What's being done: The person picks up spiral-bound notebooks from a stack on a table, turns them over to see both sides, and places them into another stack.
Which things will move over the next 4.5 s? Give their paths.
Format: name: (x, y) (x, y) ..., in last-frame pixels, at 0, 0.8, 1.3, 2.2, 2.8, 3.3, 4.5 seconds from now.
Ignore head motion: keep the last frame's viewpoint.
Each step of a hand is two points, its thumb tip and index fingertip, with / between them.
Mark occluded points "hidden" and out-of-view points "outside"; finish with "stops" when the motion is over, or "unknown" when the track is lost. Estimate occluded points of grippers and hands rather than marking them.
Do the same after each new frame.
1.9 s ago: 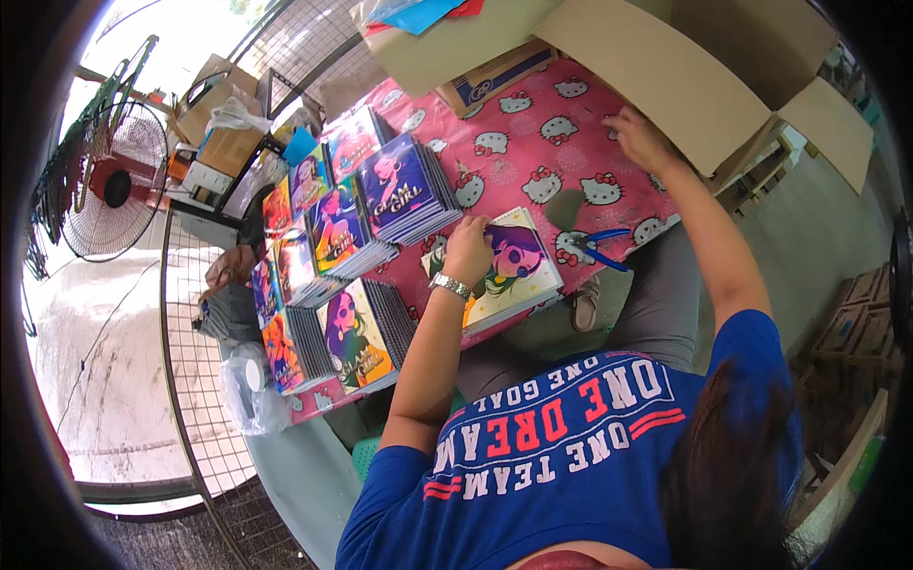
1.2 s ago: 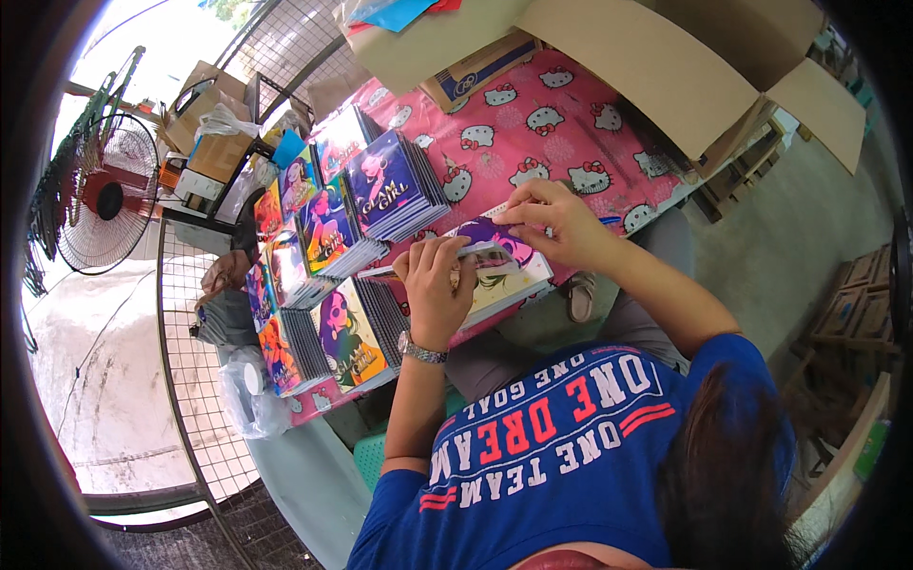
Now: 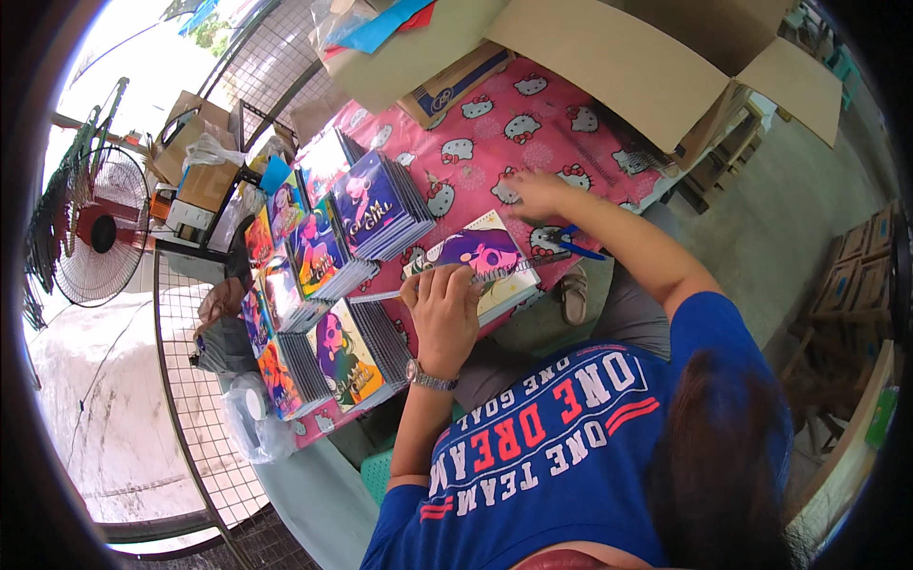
yellow and purple illustrated notebook: (399, 292) (456, 298) (446, 286) (454, 280) (453, 282) (447, 285) (445, 232)
dark gray-green rubber pad: (534, 217) (485, 224) (486, 258) (452, 250) (435, 248) (416, 260) (507, 188)
thin wire spiral coil: (531, 262) (565, 251) (523, 277) (495, 264) (486, 263) (454, 269) (423, 220)
left hand: (477, 284)/(466, 270) (476, 292)/(448, 281) (472, 285)/(446, 266) (450, 278)/(421, 265) (442, 283)/(412, 272) (411, 286)/(391, 277) (396, 274)/(390, 266)
right hand: (508, 211)/(505, 184) (489, 226)/(475, 224) (479, 253)/(466, 264) (455, 258)/(435, 257) (440, 242)/(410, 255) (415, 267)/(404, 268) (575, 272)/(568, 235)

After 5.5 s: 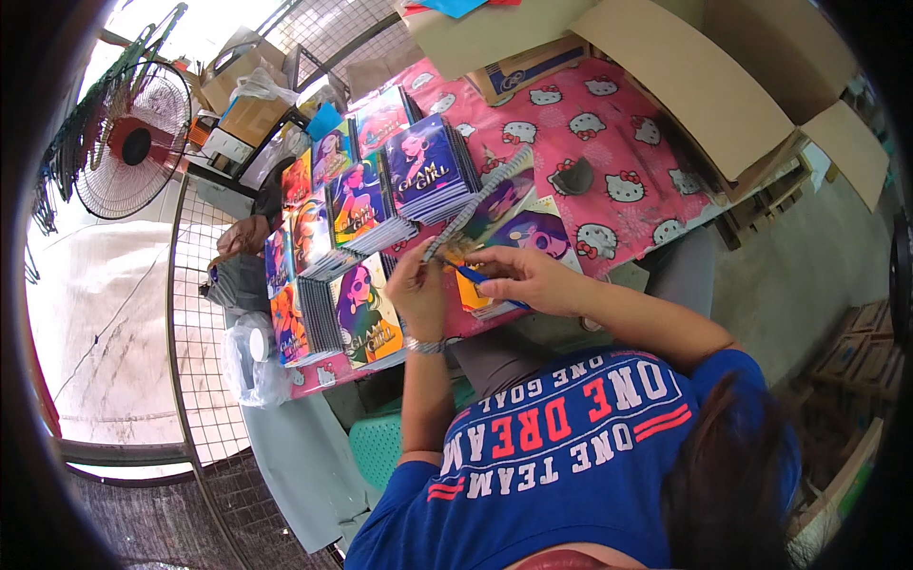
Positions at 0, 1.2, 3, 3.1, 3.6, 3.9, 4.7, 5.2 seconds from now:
yellow and purple illustrated notebook: (488, 208) (372, 307) stops
yellow and purple illustrated notebook: (525, 245) (521, 255) (455, 240) (460, 236) (518, 245) (518, 247) (515, 256) (512, 257)
dark gray-green rubber pad: (572, 177) (572, 177) (572, 177) (567, 181) (556, 224) (561, 225) (514, 220) (507, 222)
blue-handled pliers: (481, 278) (640, 219) stops
thin wire spiral coil: hidden (590, 134) (549, 254) (571, 256) (567, 260) (578, 262) (565, 254) (549, 255)
left hand: (432, 257)/(430, 241) (508, 219)/(506, 205) (533, 261)/(529, 243) (534, 262)/(529, 243) (521, 255)/(507, 239) (526, 263)/(513, 242) (499, 257)/(476, 240) (494, 256)/(472, 239)
right hand: (486, 296)/(471, 269) (593, 140)/(591, 126) (546, 254)/(543, 238) (552, 171)/(555, 163) (563, 238)/(533, 227) (568, 237)/(533, 231) (528, 232)/(498, 221) (514, 235)/(489, 228)

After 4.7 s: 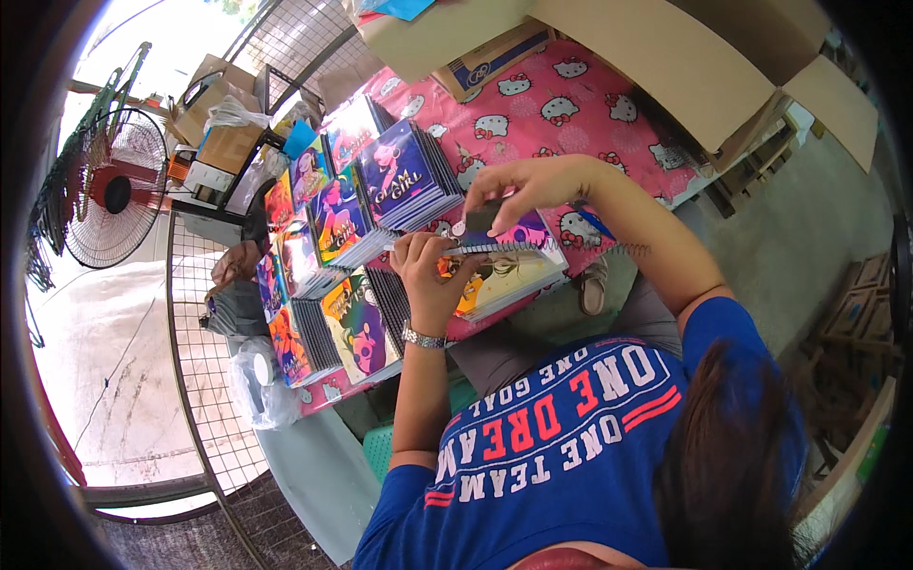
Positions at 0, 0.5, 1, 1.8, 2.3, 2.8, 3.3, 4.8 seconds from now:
yellow and purple illustrated notebook: (484, 261) (483, 262) (485, 256) (490, 254) (496, 204) (478, 197) (475, 191) (357, 321)
yellow and purple illustrated notebook: (506, 276) (506, 276) (506, 276) (506, 276) (506, 276) (506, 276) (506, 276) (506, 245)
dark gray-green rubber pad: (482, 222) (476, 224) (470, 228) (449, 221) (563, 157) stops
blue-handled pliers: (592, 221) (592, 221) (592, 221) (592, 221) (592, 221) (515, 243) (456, 280) (604, 210)
thin wire spiral coil: (542, 248) (526, 251) (520, 242) (510, 235) (485, 183) (462, 179) (454, 186) hidden
left hand: (477, 258)/(451, 245) (472, 258)/(447, 244) (473, 252)/(449, 238) (454, 247)/(437, 234) (441, 226)/(428, 216) (428, 230)/(420, 221) (426, 243)/(419, 229) (488, 215)/(485, 202)
right hand: (498, 232)/(468, 224) (485, 237)/(461, 231) (477, 231)/(459, 226) (463, 222)/(439, 227) (559, 172)/(561, 138) (526, 259)/(517, 211) (463, 288)/(448, 259) (579, 131)/(573, 124)

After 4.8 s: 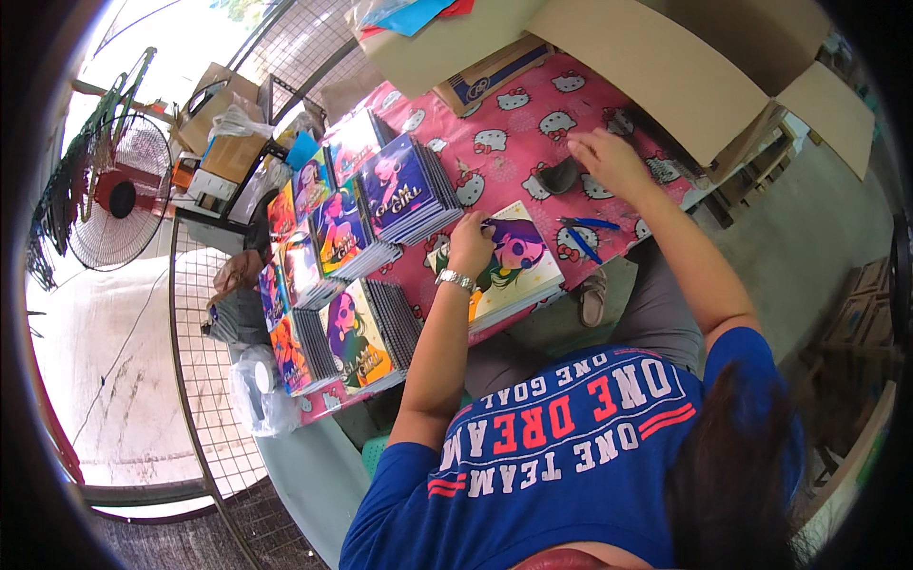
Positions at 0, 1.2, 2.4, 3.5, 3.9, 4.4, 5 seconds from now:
yellow and purple illustrated notebook: (506, 261) (439, 257) (500, 257) (492, 258) (495, 258) (491, 260) (473, 218)
dark gray-green rubber pad: (558, 177) (558, 177) (520, 233) (485, 230) (469, 228) (453, 233) (550, 176)
thin wire spiral coil: (575, 140) (529, 242) (551, 258) (523, 244) (520, 240) (506, 239) (462, 191)
left hand: (490, 229)/(488, 216) (507, 248)/(498, 230) (508, 264)/(487, 244) (483, 256)/(456, 241) (475, 256)/(451, 242) (450, 252)/(435, 240) (427, 251)/(420, 248)
right hand: (581, 148)/(575, 141) (527, 243)/(509, 210) (542, 248)/(505, 243) (506, 246)/(478, 236) (485, 235)/(458, 234) (468, 232)/(442, 232) (571, 237)/(577, 199)

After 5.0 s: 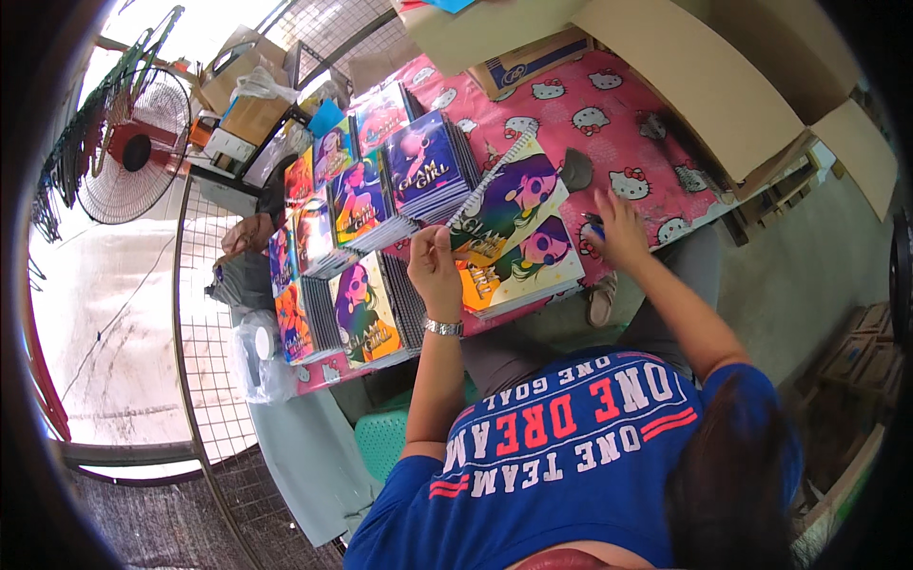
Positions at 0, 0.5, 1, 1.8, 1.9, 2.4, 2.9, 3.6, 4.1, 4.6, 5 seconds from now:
yellow and purple illustrated notebook: (506, 199) (516, 196) (451, 223) (363, 309) stops
yellow and purple illustrated notebook: (521, 261) (521, 261) (521, 261) (521, 261) (521, 261) (529, 253) (517, 229) (464, 239) (467, 233) (512, 241) (518, 238)
dark gray-green rubber pad: (575, 170) (575, 170) (575, 170) (575, 170) (575, 170) (575, 170) (575, 170) (575, 170) (572, 170) (555, 221) (545, 217)
blue-handled pliers: (596, 227) (493, 259) (503, 268) (617, 229) stops
thin wire spiral coil: (489, 174) (494, 183) (449, 211) (383, 304) (383, 302) hidden hidden hidden hidden hidden hidden
thin wire spiral coil: hidden hidden hidden hidden hidden (589, 134) (556, 205) (553, 231) (557, 251) (567, 249) (571, 250)
left hand: (448, 231)/(441, 228) (459, 232)/(456, 224) (404, 245)/(394, 233) (355, 316)/(341, 304) (354, 315)/(339, 304) (516, 219)/(516, 205) (484, 225)/(489, 207) (534, 240)/(529, 222) (530, 249)/(525, 232) (535, 254)/(516, 238) (529, 248)/(511, 224)
right hand: (590, 234)/(600, 196) (507, 280)/(495, 235) (516, 296)/(495, 258) (655, 144)/(664, 132) (658, 142)/(663, 135) (584, 144)/(580, 130) (563, 209)/(547, 191) (556, 238)/(548, 213) (567, 185)/(560, 161) (573, 244)/(538, 231) (565, 244)/(540, 218)

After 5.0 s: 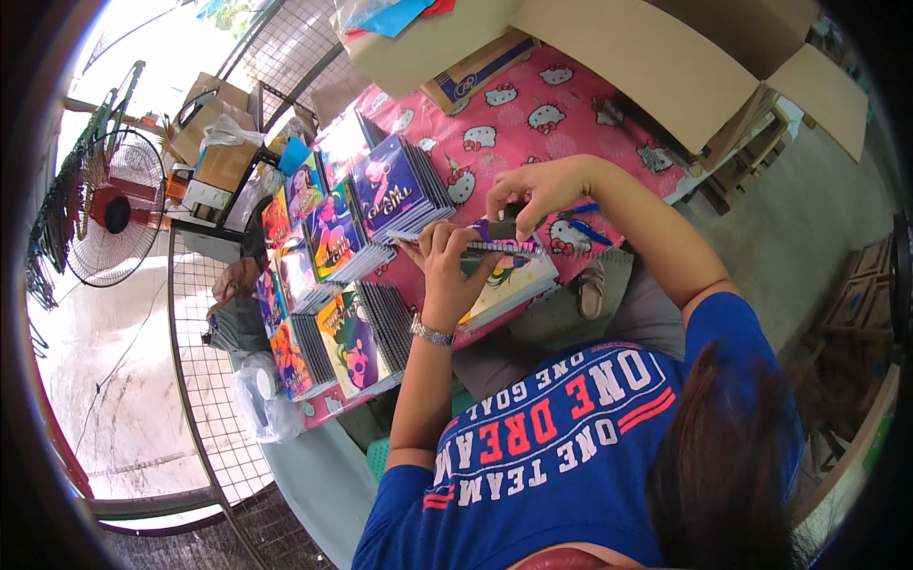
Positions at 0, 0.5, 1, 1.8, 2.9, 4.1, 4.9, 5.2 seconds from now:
yellow and purple illustrated notebook: (475, 252) (470, 250) (472, 259) (474, 273) (483, 245) (402, 258) (352, 334) (352, 334)
dark gray-green rubber pad: (504, 225) (500, 219) (493, 228) (455, 243) (498, 168) (556, 172) stops
blue-handled pliers: (581, 221) (581, 221) (581, 221) (581, 221) (581, 221) (504, 245) (583, 227) (583, 227)
thin wire spiral coil: (536, 252) (533, 251) (517, 248) (509, 262) (473, 228) (359, 227) hidden hidden
left hand: (496, 258)/(474, 237) (496, 255)/(467, 236) (471, 256)/(446, 239) (464, 269)/(437, 256) (430, 252)/(420, 242) (353, 319)/(343, 311) (330, 372)/(320, 370) (488, 228)/(484, 213)
right hand: (527, 248)/(501, 226) (516, 220)/(472, 224) (499, 228)/(477, 230) (471, 252)/(446, 245) (498, 190)/(491, 170) (500, 267)/(490, 235) (622, 131)/(628, 124) (617, 104)/(613, 94)

